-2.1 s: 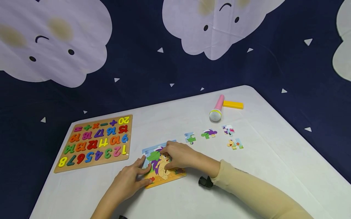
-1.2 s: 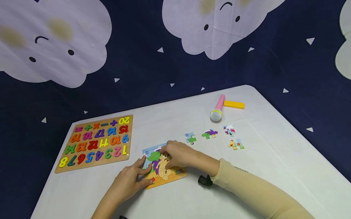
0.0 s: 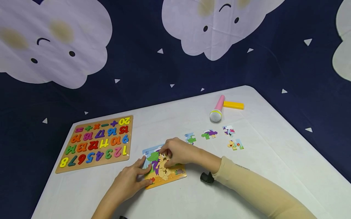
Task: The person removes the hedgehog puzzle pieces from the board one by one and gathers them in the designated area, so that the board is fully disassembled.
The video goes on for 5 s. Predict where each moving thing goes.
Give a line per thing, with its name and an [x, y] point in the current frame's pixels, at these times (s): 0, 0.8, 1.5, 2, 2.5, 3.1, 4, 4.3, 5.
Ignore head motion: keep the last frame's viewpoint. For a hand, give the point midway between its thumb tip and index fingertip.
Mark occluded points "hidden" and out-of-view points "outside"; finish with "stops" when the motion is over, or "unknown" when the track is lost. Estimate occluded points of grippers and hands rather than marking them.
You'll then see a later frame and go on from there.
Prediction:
hedgehog face puzzle piece: [163, 160] [178, 154] [206, 145] [213, 147] stops
right hand: [162, 162] [179, 154] [207, 145] [215, 147] [216, 148] [217, 148] [216, 147] [206, 147] [169, 159]

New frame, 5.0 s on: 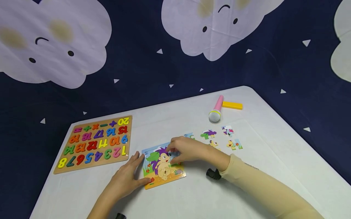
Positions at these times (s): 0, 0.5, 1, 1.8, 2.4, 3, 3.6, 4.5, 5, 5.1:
purple spikes and flower puzzle piece: [151, 167] [151, 167] [151, 167] [151, 167] [151, 166] [151, 167] [151, 167] [166, 160] [188, 154] [190, 153]
right hand: [169, 159] [158, 167] [156, 168] [155, 168] [155, 168] [153, 170] [154, 170] [167, 161] [189, 155] [192, 154]

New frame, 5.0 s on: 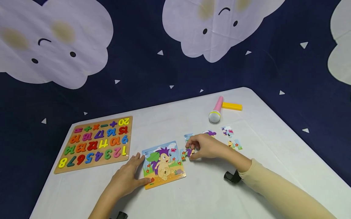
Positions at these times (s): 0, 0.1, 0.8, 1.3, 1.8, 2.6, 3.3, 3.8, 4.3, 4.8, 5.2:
right hand: [189, 155] [192, 155] [197, 154] [197, 155] [193, 155] [178, 169] stops

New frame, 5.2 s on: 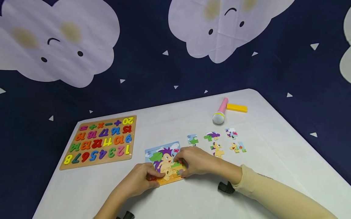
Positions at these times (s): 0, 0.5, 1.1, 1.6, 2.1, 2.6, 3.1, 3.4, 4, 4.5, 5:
corner puzzle piece with gray rock: [178, 168] [178, 168] [188, 164] [218, 158] [243, 166] stops
left hand: [163, 181] [163, 182] [163, 182] [164, 182] [163, 181] [163, 181] [163, 181] [163, 181] [163, 181] [157, 172] [152, 170]
right hand: [178, 170] [178, 169] [191, 163] [219, 158] [243, 166] [244, 166] [246, 165] [246, 166] [239, 161] [217, 157] [190, 162]

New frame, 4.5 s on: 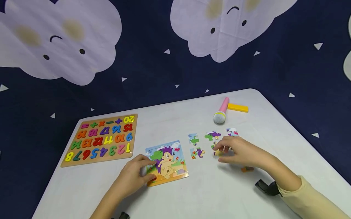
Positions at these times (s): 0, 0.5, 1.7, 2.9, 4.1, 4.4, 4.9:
right hand: [217, 156] [190, 161] [168, 170] [166, 175] [166, 176] [166, 176] [169, 173]

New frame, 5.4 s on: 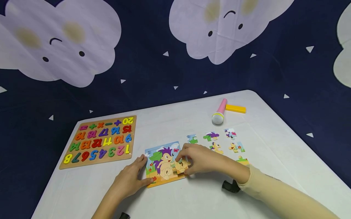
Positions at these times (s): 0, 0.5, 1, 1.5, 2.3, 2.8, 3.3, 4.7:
hedgehog belly and feet puzzle piece: [181, 167] [201, 163] [216, 164] [223, 167] stops
right hand: [182, 169] [203, 166] [216, 167] [223, 169] [223, 169] [213, 162] [197, 162] [158, 172]

